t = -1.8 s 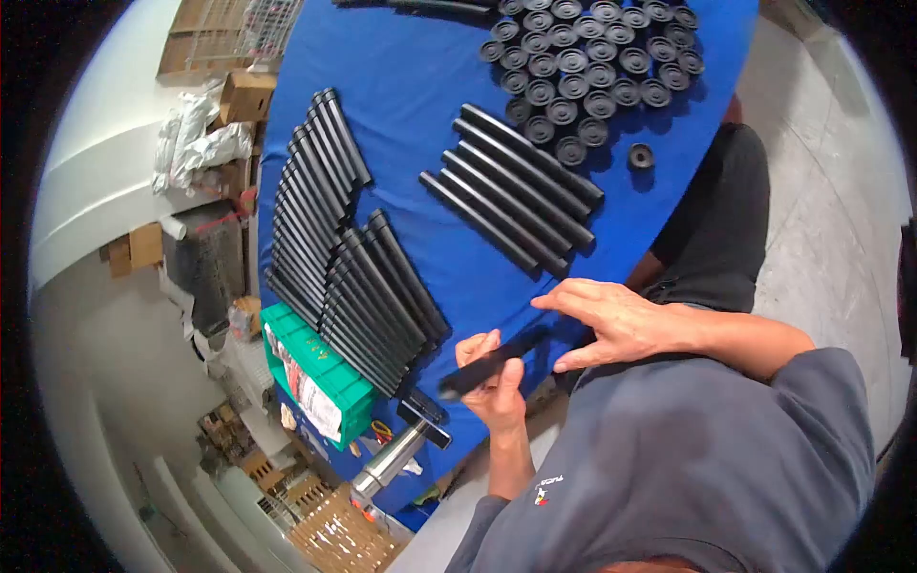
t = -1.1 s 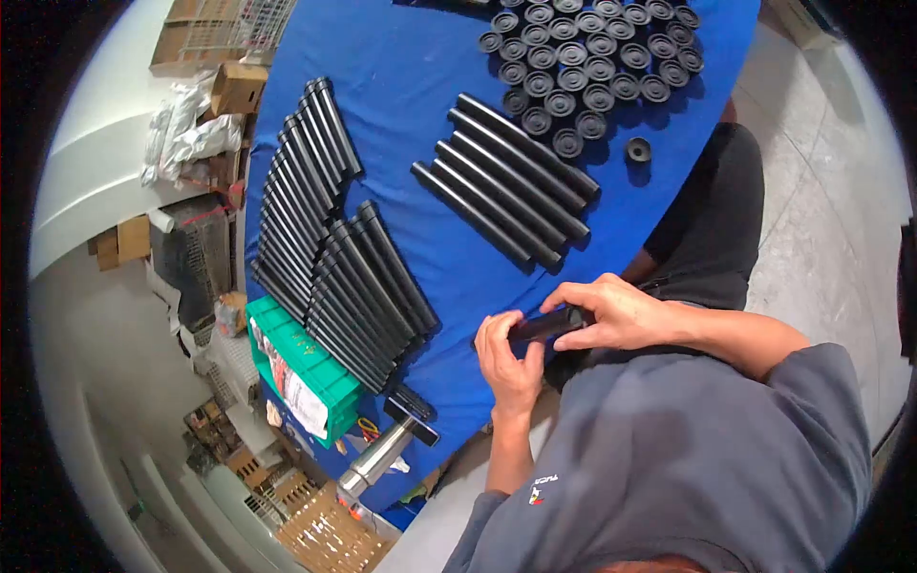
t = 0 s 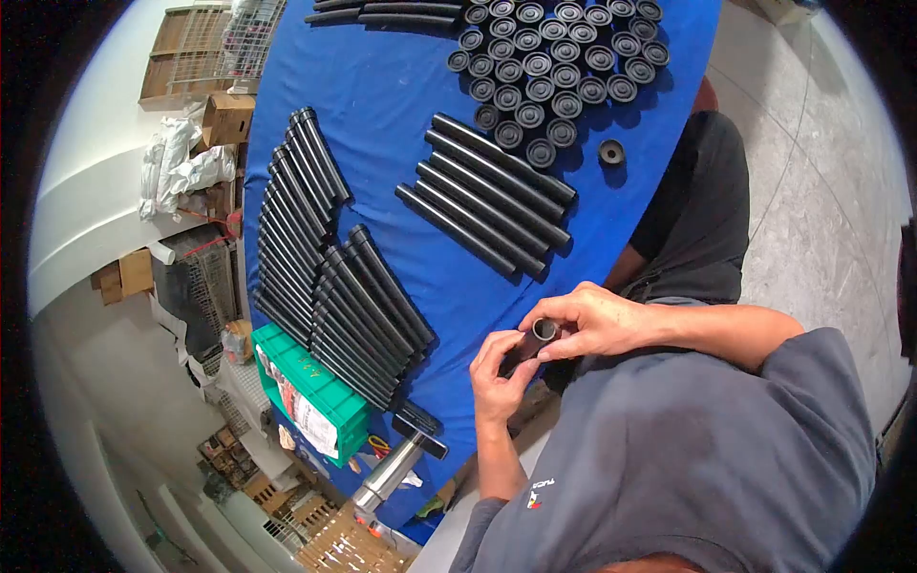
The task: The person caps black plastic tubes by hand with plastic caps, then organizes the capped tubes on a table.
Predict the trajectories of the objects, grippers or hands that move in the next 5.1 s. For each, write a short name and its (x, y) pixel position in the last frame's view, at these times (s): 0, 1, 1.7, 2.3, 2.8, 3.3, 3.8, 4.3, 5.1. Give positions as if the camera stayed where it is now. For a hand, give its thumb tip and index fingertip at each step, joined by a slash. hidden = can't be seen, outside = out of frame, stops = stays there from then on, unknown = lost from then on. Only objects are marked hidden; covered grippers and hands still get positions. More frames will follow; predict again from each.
black plastic tube: (527, 344) (507, 347) (450, 355) (449, 344) (446, 345) (479, 354) (479, 357) (482, 351) (489, 342)
black plastic cap: (612, 152) (612, 152) (612, 152) (607, 172) (553, 302) (570, 313) (566, 319) (559, 313) (570, 297)
left hand: (539, 355)/(521, 336) (530, 376)/(516, 367) (471, 355)/(463, 323) (483, 344)/(452, 320) (472, 350)/(444, 321) (507, 351)/(480, 331) (516, 347)/(491, 334) (508, 339)/(488, 324) (486, 350)/(472, 332)
right hand: (544, 361)/(529, 334) (533, 318)/(532, 312) (592, 246)/(599, 189) (600, 191)/(605, 151) (549, 335)/(525, 287) (563, 340)/(540, 305) (561, 341)/(541, 311) (554, 335)/(538, 306) (553, 333)/(539, 302)

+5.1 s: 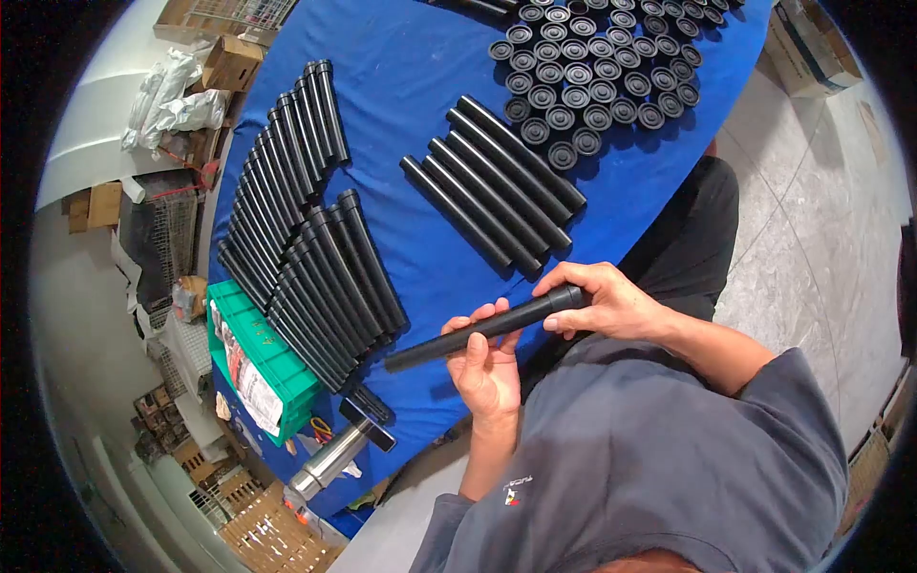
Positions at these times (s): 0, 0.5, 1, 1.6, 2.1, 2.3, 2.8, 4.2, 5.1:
black plastic tube: (480, 331) (484, 334) (505, 326) (509, 324) (504, 323) (511, 327) (518, 329) (502, 324) (485, 326)
black plastic cap: (567, 298) (572, 303) (579, 310) (577, 311) (572, 306) (580, 314) (582, 310) hidden hidden
left hand: (475, 339)/(462, 318) (482, 340)/(469, 321) (513, 336)/(527, 323) (537, 328)/(529, 298) (535, 325)/(525, 296) (538, 329)/(528, 301) (537, 332)/(529, 305) (495, 341)/(514, 319) (483, 335)/(485, 307)
right hand: (549, 330)/(537, 298) (556, 332)/(547, 300) (565, 330)/(559, 301) (571, 329)/(556, 301) (564, 322)/(552, 295) (567, 333)/(552, 302) (560, 333)/(551, 300) (556, 330)/(541, 305) (548, 337)/(538, 312)

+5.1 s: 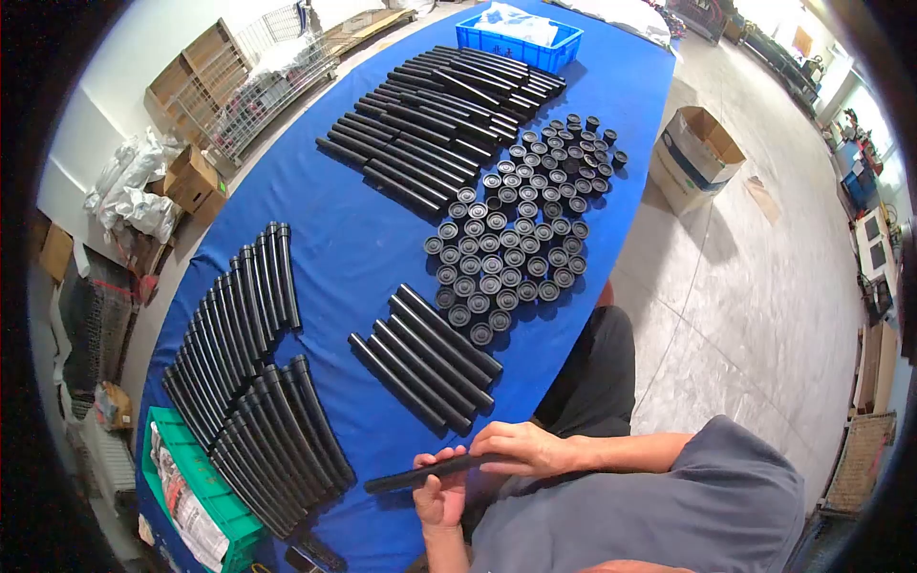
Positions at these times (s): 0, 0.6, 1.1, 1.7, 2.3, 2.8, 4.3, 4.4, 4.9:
right hand: (487, 471)/(475, 453) (478, 468)/(463, 452) (479, 466)/(466, 443) (481, 457)/(467, 429) (484, 461)/(469, 444) stops

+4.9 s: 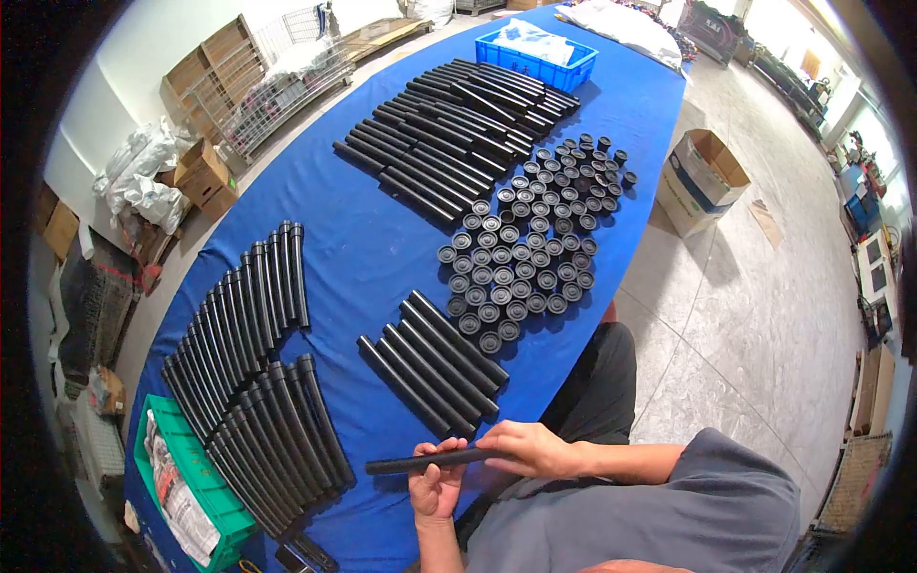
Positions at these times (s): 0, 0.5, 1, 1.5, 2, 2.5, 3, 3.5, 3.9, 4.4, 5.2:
black plastic tube: (437, 458) (436, 460) (436, 459) (438, 461) (437, 461) (439, 460) (432, 462) (462, 466) (459, 462) (186, 378) (179, 392)
black plastic cap: (503, 451) (507, 453) (507, 452) (508, 450) (506, 454) (509, 446) (493, 455) (532, 427) (500, 420) (171, 343) (166, 362)
left hand: (434, 468)/(429, 450) (431, 469)/(428, 450) (433, 467)/(429, 449) (433, 469)/(429, 451) (431, 469)/(428, 450) (434, 469)/(429, 449) (437, 470)/(433, 452) (410, 493)/(411, 477) (448, 492)/(437, 470) (191, 384)/(182, 389) (191, 387)/(183, 392)
right hand: (490, 468)/(478, 444) (490, 471)/(478, 443) (488, 465)/(478, 442) (488, 466)/(479, 451) (487, 470)/(477, 446) (488, 464)/(480, 444) (490, 470)/(480, 450) (515, 442)/(507, 434) (500, 428)/(486, 411) (517, 368)/(517, 363) (521, 365)/(521, 364)

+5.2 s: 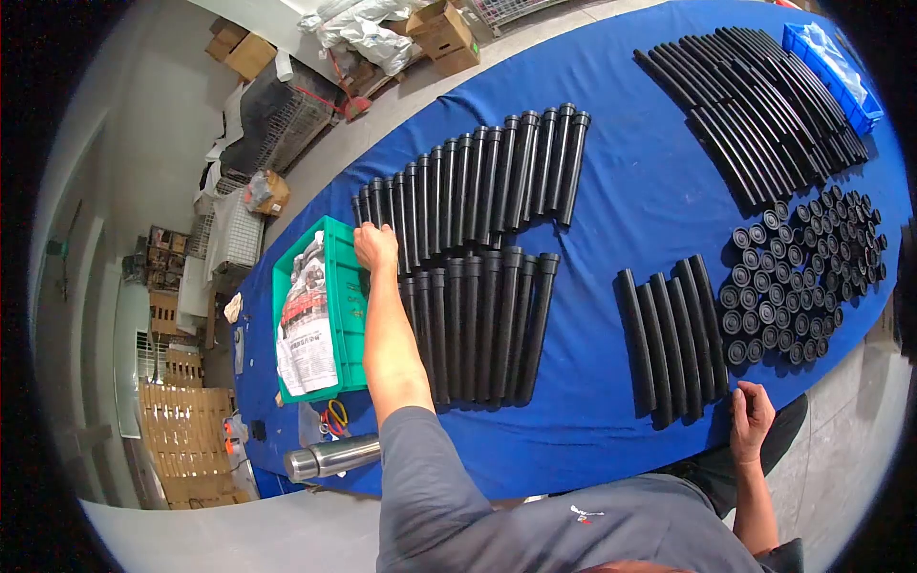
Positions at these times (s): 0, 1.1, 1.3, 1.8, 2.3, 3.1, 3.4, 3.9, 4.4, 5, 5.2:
black plastic tube: (640, 341) (640, 341) (640, 341) (598, 351) (599, 378) (600, 377) (597, 380) (639, 466) (635, 477) (636, 487) (641, 492)
black plastic cap: (736, 352) (736, 352) (736, 352) (736, 352) (738, 353) (747, 390) stops
left hand: (385, 226)/(372, 227) (603, 324)/(587, 293) (664, 381)/(652, 333) (620, 356)/(596, 313) (606, 390)/(613, 353) (604, 390)/(613, 354) (603, 393)/(599, 358) (622, 478)/(632, 453) (618, 496)/(618, 479) (614, 506)/(623, 482) (620, 506)/(635, 484)
right hand: (740, 389)/(741, 388) (740, 398)/(744, 393) (739, 399)/(743, 392) (741, 396)/(746, 388) (736, 369)/(752, 344) (736, 407)/(760, 377) (743, 426)/(782, 390) (658, 492)/(657, 460) (659, 496)/(654, 468) (664, 495)/(667, 467) (674, 481)/(671, 463)

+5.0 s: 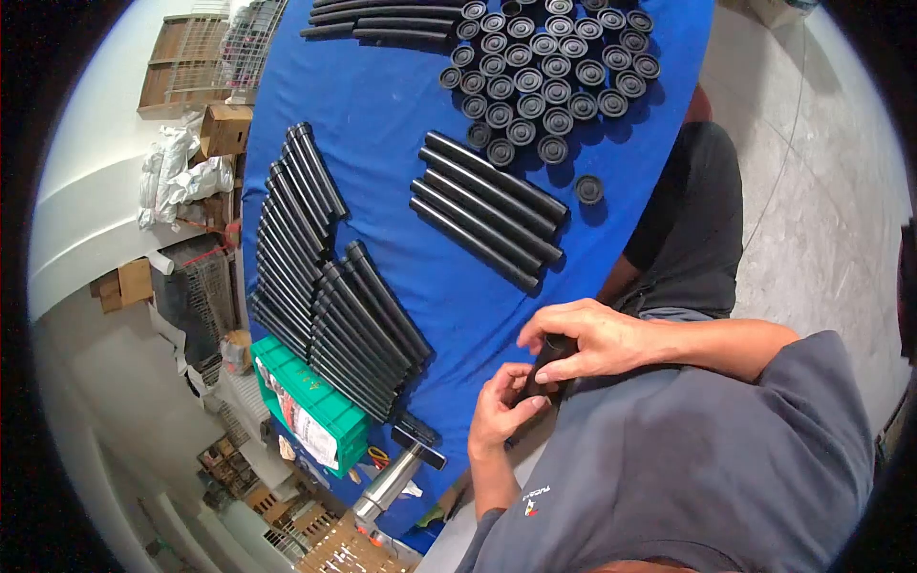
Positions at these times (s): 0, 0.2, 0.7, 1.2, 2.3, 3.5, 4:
black plastic tube: (545, 370) (542, 375) (464, 381) (537, 370) (458, 384) (479, 368) (480, 369)
black plastic cap: (589, 188) (589, 188) (589, 188) (589, 188) (588, 185) (561, 329) (561, 325)
left hand: (541, 398)/(538, 369) (520, 405)/(532, 371) (465, 396)/(458, 346) (540, 390)/(527, 363) (471, 399)/(458, 374) (486, 375)/(478, 352) (493, 368)/(486, 346)
right hand: (538, 376)/(529, 343) (538, 357)/(534, 336) (538, 396)/(517, 371) (543, 390)/(510, 356) (591, 219)/(561, 175) (558, 352)/(536, 323) (554, 348)/(537, 317)

